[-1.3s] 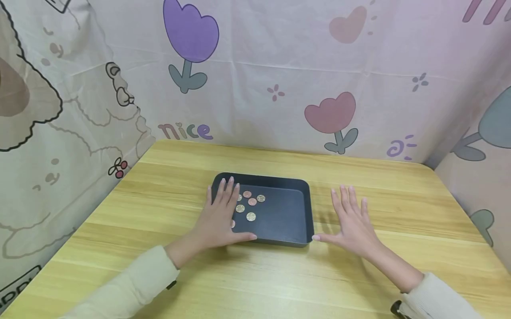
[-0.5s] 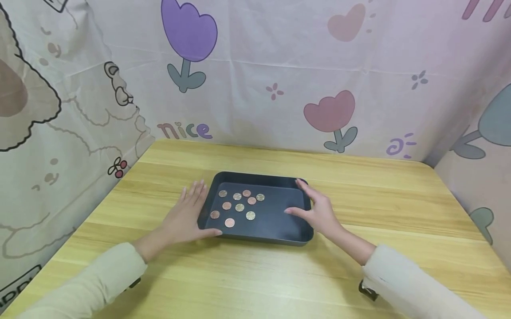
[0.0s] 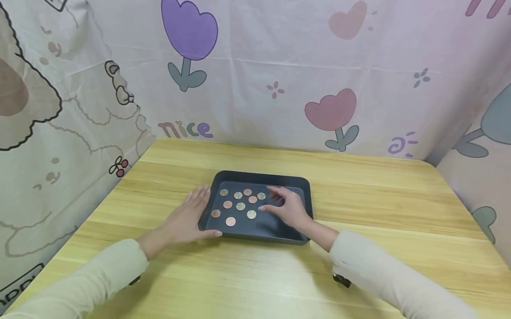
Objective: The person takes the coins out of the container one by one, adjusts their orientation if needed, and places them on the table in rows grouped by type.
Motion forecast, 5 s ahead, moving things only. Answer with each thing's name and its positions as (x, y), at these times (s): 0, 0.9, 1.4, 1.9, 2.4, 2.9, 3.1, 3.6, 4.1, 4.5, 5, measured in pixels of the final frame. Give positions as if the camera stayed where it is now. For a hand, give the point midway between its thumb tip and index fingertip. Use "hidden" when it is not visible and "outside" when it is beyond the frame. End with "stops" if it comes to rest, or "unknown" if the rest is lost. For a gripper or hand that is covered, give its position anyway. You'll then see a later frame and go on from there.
pale gold coin: (252, 214) (251, 214) (252, 214) (253, 213) (261, 205) (283, 198) (295, 197) (320, 203) (320, 207) stops
right hand: (259, 199) (244, 215) (246, 216) (248, 214) (259, 205) (284, 199) (297, 197) (322, 205) (322, 211) (322, 210) (311, 191)

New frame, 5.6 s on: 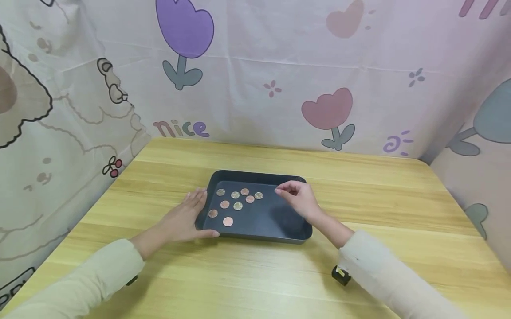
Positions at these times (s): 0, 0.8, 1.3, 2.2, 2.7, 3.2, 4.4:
copper coin: (228, 222) (228, 222) (228, 222) (232, 221) (247, 211) (272, 204) (320, 224)
right hand: (272, 192) (237, 209) (221, 219) (226, 222) (244, 211) (270, 205) (321, 227)

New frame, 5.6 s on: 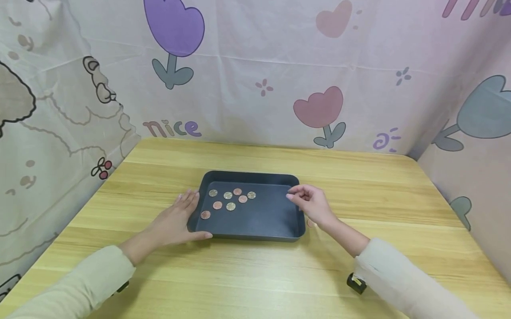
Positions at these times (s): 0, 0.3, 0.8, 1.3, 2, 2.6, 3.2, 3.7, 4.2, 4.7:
copper coin: (243, 199) (243, 199) (243, 199) (243, 199) (242, 200) (245, 203) (257, 203) (277, 200) (305, 204) (328, 214)
right hand: (284, 197) (267, 191) (243, 188) (235, 198) (237, 201) (242, 204) (255, 204) (276, 202) (304, 206) (327, 218)

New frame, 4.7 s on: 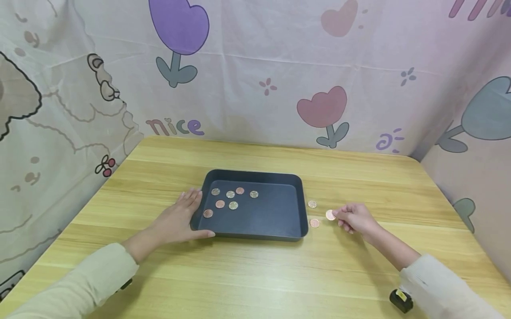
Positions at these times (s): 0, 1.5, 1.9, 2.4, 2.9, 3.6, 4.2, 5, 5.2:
copper coin: (331, 214) (333, 226) stops
silver coin: (254, 193) (254, 193) (254, 193) (254, 193) (253, 194) (258, 199) (268, 198) (298, 191) (308, 192)
right hand: (330, 218) (314, 204) (282, 192) (256, 188) (248, 194) (253, 201) (266, 198) (298, 192) (308, 195)

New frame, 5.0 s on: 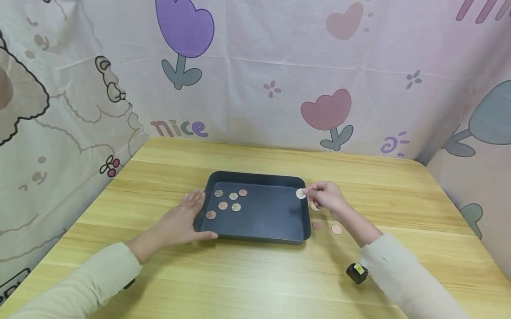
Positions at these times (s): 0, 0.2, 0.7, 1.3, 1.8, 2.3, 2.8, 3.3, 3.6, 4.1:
silver coin: (301, 193) (311, 195) (332, 205) (333, 208) stops
right hand: (301, 195) (312, 197) (331, 207) (334, 212) (334, 208) (318, 196) (278, 192) (244, 196) (232, 201) (230, 207)

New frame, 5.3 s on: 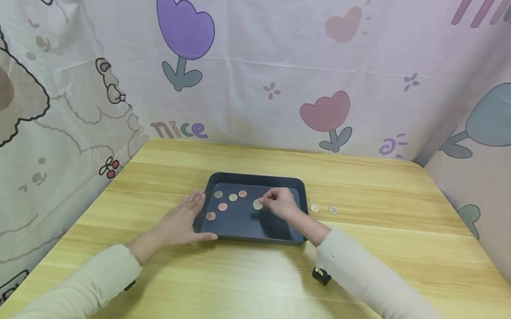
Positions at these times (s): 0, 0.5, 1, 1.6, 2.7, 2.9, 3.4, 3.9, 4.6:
pale gold coin: (258, 204) (275, 203) (295, 201) (328, 201) (350, 212) stops
right hand: (255, 204) (274, 204) (295, 202) (329, 203) (351, 216) (352, 214) (340, 200) (303, 196) (247, 200)

